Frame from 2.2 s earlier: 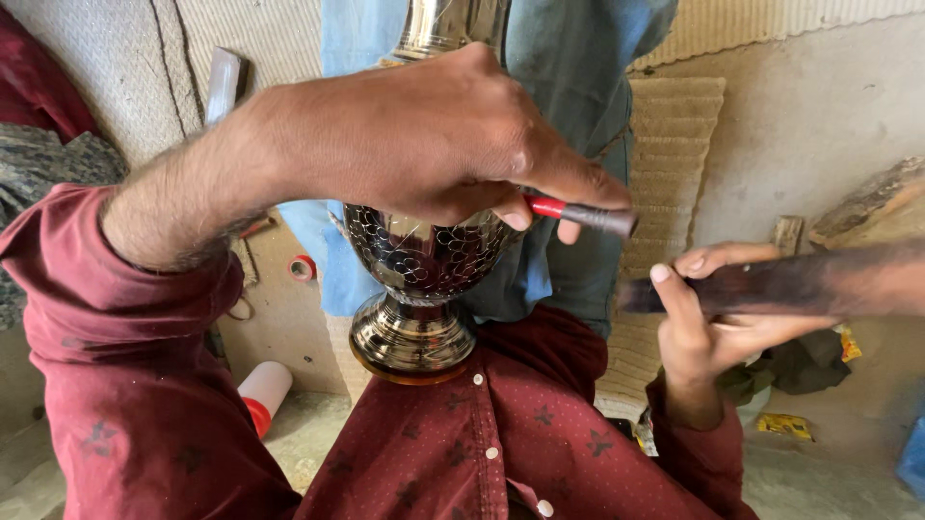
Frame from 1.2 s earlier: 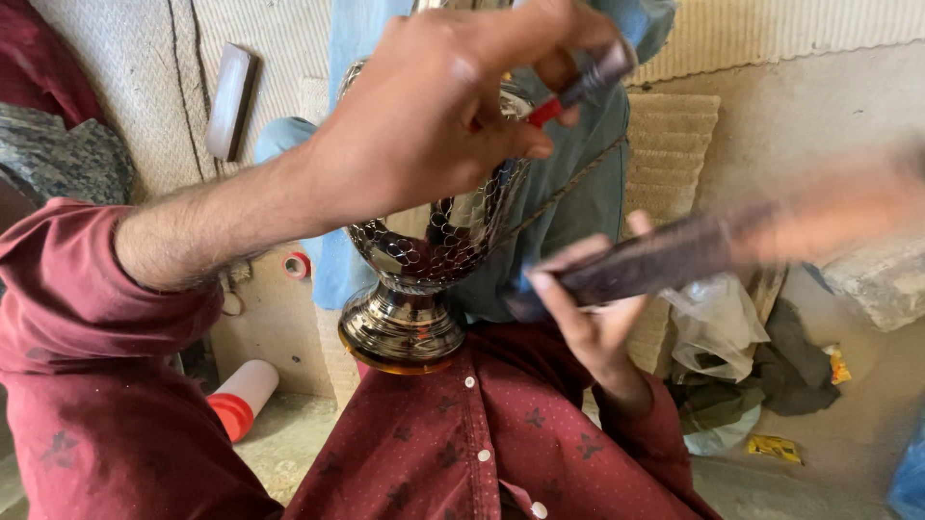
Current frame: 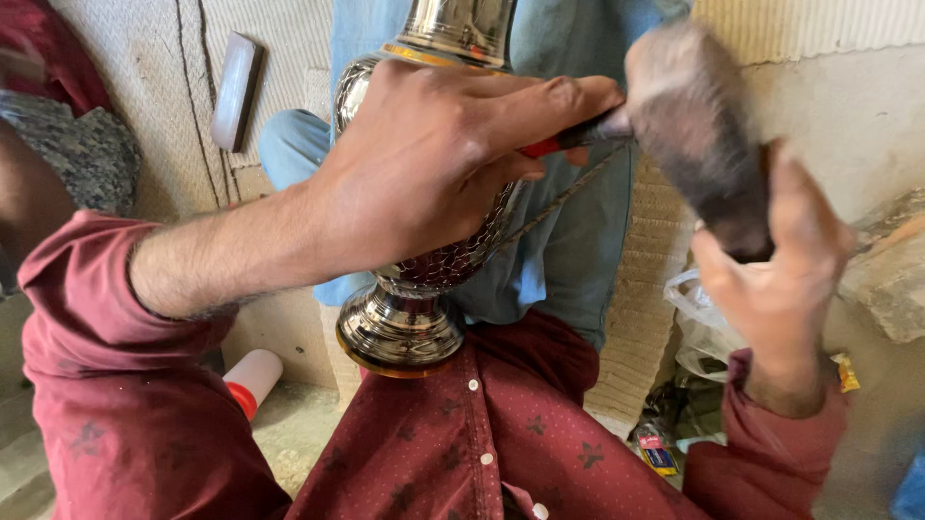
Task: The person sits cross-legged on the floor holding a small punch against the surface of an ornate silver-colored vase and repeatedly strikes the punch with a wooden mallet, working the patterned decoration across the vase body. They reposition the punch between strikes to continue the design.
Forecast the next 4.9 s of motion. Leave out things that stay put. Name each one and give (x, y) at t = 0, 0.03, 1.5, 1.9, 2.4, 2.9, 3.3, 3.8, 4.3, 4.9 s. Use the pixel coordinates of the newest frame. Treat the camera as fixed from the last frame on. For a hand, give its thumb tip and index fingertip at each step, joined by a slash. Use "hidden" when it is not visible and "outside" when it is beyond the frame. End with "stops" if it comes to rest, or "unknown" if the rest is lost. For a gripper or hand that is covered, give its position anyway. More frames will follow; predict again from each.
small metal punch with red band: (561, 140) (561, 139) (465, 130) (544, 133) (577, 193) (578, 212) (580, 206) (575, 231) (589, 185) (534, 126)
dark wooden mallet: (704, 142) (730, 136) (890, 153) (839, 124) (699, 217) (765, 285) (656, 249) (737, 309) (698, 223) (745, 123)
left hand: (540, 173)/(616, 80) (538, 169)/(613, 83) (490, 143)/(447, 87) (511, 157)/(564, 89) (553, 219)/(648, 175) (540, 224)/(647, 212) (543, 222)/(637, 209) (528, 225)/(560, 245) (532, 169)/(652, 156) (499, 141)/(551, 76)
right hand: (707, 216)/(759, 164) (709, 214)/(762, 163) (808, 211)/(831, 186) (784, 228)/(843, 133) (630, 271)/(729, 223) (618, 278)/(747, 280) (598, 282)/(673, 248) (599, 288)/(726, 305) (623, 268)/(738, 237) (725, 204)/(841, 111)

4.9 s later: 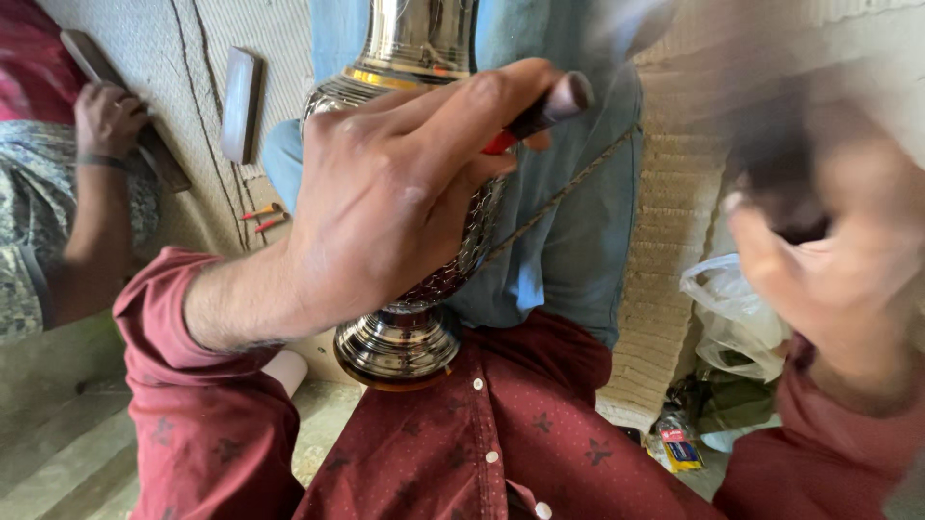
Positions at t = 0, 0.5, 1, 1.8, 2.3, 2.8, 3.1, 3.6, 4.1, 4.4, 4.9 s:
small metal punch with red band: (520, 127) (446, 144) (417, 144) (533, 148) (556, 156) (562, 198) (570, 205) (574, 193) (573, 204) (522, 73) (357, 92)
dark wooden mallet: (759, 101) (837, 91) (698, 62) (735, 114) (819, 151) (656, 215) (728, 234) (694, 230) (767, 266) (764, 239) (775, 233)
left hand: (488, 143)/(532, 75) (459, 154)/(439, 97) (445, 146)/(377, 125) (489, 161)/(552, 105) (528, 180)/(601, 118) (521, 217)/(581, 176) (548, 199)/(632, 196) (543, 202)/(614, 179) (548, 206)/(631, 200) (496, 126)/(524, 108) (398, 119)/(348, 35)
right hand: (742, 188)/(866, 83) (780, 173)/(801, 169) (832, 162)/(803, 99) (755, 181)/(838, 116) (685, 229)/(771, 160) (611, 266)/(720, 228) (606, 267)/(736, 247) (607, 267)/(714, 230) (619, 275)/(753, 274) (616, 264)/(750, 250) (568, 256)/(677, 190)

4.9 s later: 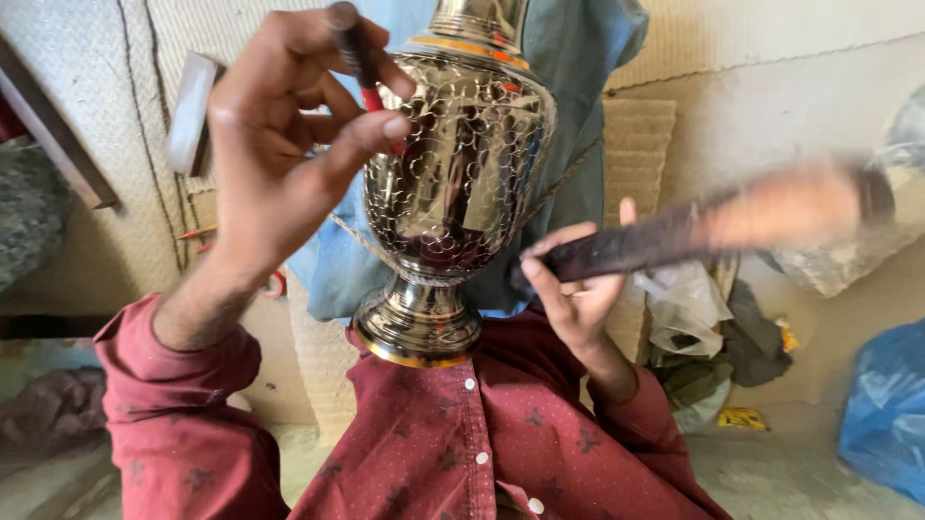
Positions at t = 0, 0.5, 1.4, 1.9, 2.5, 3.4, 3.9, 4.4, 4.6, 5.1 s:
small metal punch with red band: (367, 87) (430, 97) (571, 117) (587, 168) (536, 116) (505, 116) (549, 128) (585, 207) (584, 229) (541, 142)
dark wooden mallet: (708, 227) (746, 210) (806, 243) (855, 326) (843, 97) (818, 53) (788, 106) (719, 245) (712, 276) (850, 129)
left hand: (405, 116)/(364, 33) (460, 116)/(436, 50) (546, 165)/(609, 55) (559, 202)/(657, 137) (530, 150)/(547, 61) (517, 142)/(488, 55) (536, 168)/(561, 73) (544, 220)/(656, 190) (538, 243)/(650, 228) (524, 171)/(559, 91)
right hand: (538, 261)/(627, 198) (590, 280)/(673, 219) (636, 286)/(720, 253) (759, 306)/outside (779, 203)/(886, 74) (826, 162)/(853, 34) (776, 205)/(882, 73) (684, 281)/(762, 261) (674, 291)/(756, 270) (770, 234)/(841, 141)

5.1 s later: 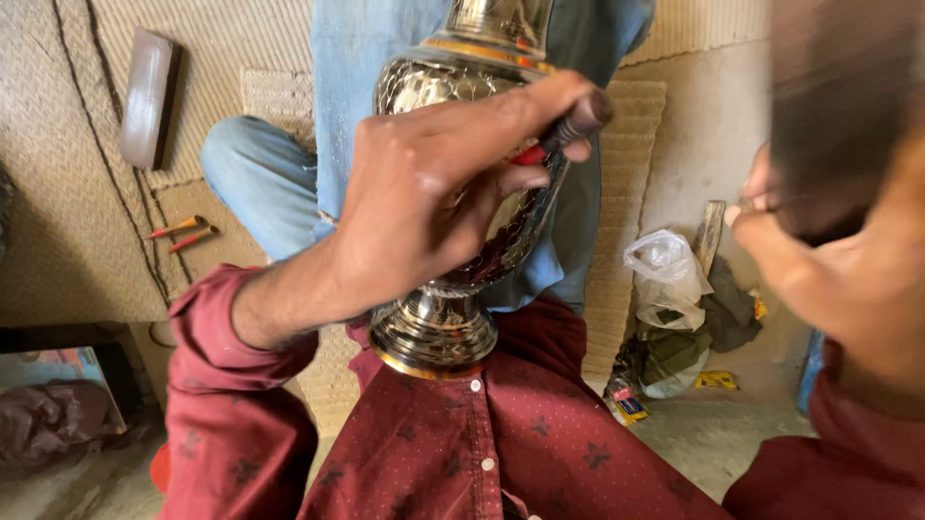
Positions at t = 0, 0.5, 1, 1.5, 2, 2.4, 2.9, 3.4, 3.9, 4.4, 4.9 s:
small metal punch with red band: (552, 142) (484, 145) (477, 144) (571, 156) (593, 226) (573, 280) (583, 267) (576, 190) (517, 154) (452, 166) (457, 185)
dark wooden mallet: (835, 116) (778, 70) (666, 87) (877, 255) (700, 253) (662, 333) (776, 360) (854, 253) (827, 120) (597, 74) (590, 127)
left hand: (531, 168)/(577, 92) (485, 165)/(481, 90) (508, 161)/(468, 89) (552, 189)/(608, 110) (545, 249)/(654, 222) (528, 260)/(604, 317) (535, 260)/(631, 284) (533, 204)/(621, 158) (512, 176)/(525, 100) (476, 186)/(437, 147) (479, 184)/(418, 151)
right hand: (755, 216)/(827, 128) (795, 156)/(798, 113) (808, 162)/(786, 32) (771, 238)/(885, 188) (660, 293)/(771, 277) (624, 294)/(636, 302) (646, 301)/(698, 300) (716, 265)/(886, 257) (764, 192)/(851, 73) (767, 170)/(709, 108) (722, 200)/(639, 60)

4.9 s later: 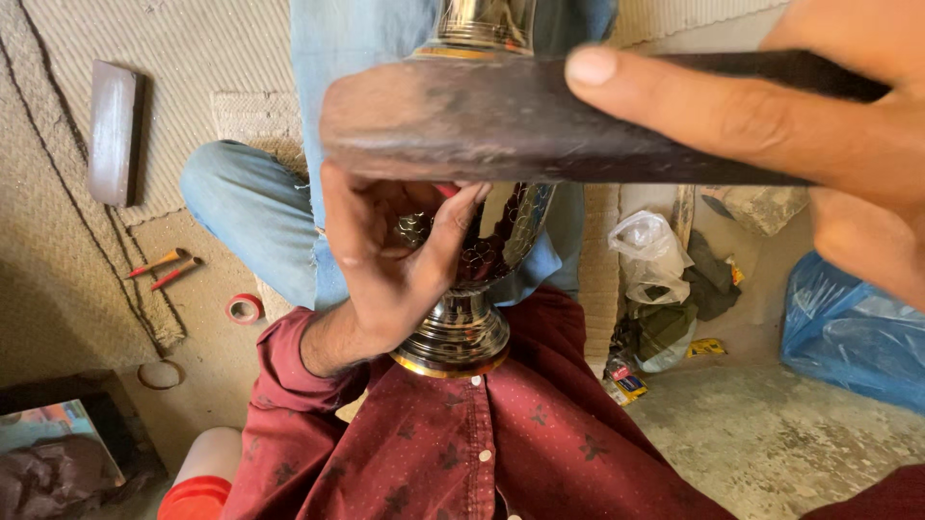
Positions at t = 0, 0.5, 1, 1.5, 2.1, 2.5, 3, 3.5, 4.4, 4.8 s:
small metal punch with red band: (448, 189) (555, 159) (579, 226) (581, 239) (569, 269) (562, 182) (577, 232) (533, 179) (440, 170) (499, 177)
dark wooden mallet: (578, 120) (838, 164) (679, 234) (696, 296) (656, 300) (737, 240) (786, 288) (721, 141) (595, 21) (603, 82)
left hand: (469, 186)/(407, 159) (546, 195)/(599, 111) (536, 244)/(637, 217) (538, 258)/(634, 251) (529, 271)/(610, 298) (547, 208)/(618, 137) (531, 247)/(629, 210) (507, 205)/(552, 131) (488, 186)/(413, 154) (518, 189)/(482, 147)
right hand: (706, 176)/(623, 53) (733, 238)/(882, 187) (664, 269)/(718, 250) (639, 276)/(715, 269) (655, 286)/(696, 283) (661, 267)/(757, 255) (715, 270)/(887, 298) (758, 209)/(806, 141) (781, 94)/(682, 23) (802, 81)/outside

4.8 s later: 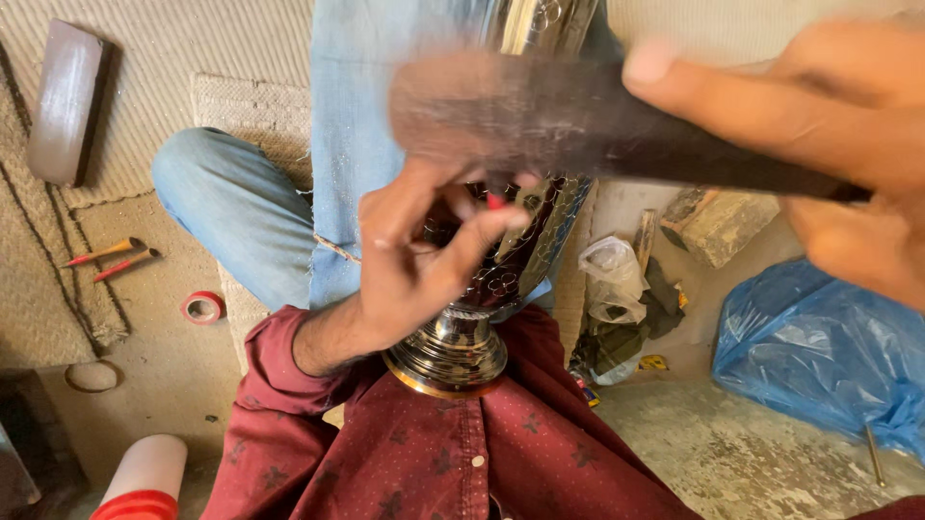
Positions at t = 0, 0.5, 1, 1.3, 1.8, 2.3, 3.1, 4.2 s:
small metal punch with red band: (496, 196) (522, 198) (576, 199) (592, 273) (588, 264) (542, 195) (503, 183) (594, 212)
dark wooden mallet: (607, 123) (647, 136) (748, 183) (794, 297) (702, 288) (865, 246) (731, 86) (756, 193)
left hand: (512, 210)/(482, 167) (526, 223)/(533, 161) (556, 233)/(619, 164) (546, 294)/(657, 280) (544, 271)/(653, 258) (528, 230)/(554, 153) (513, 215)/(501, 141) (562, 232)/(633, 186)
right hand: (776, 147)/(699, 55) (767, 210)/(775, 102) (709, 262)/(803, 193) (698, 295)/(834, 308) (704, 284)/(769, 285) (785, 246)/(817, 245) (780, 152)/(805, 127) (746, 256)/(822, 193)

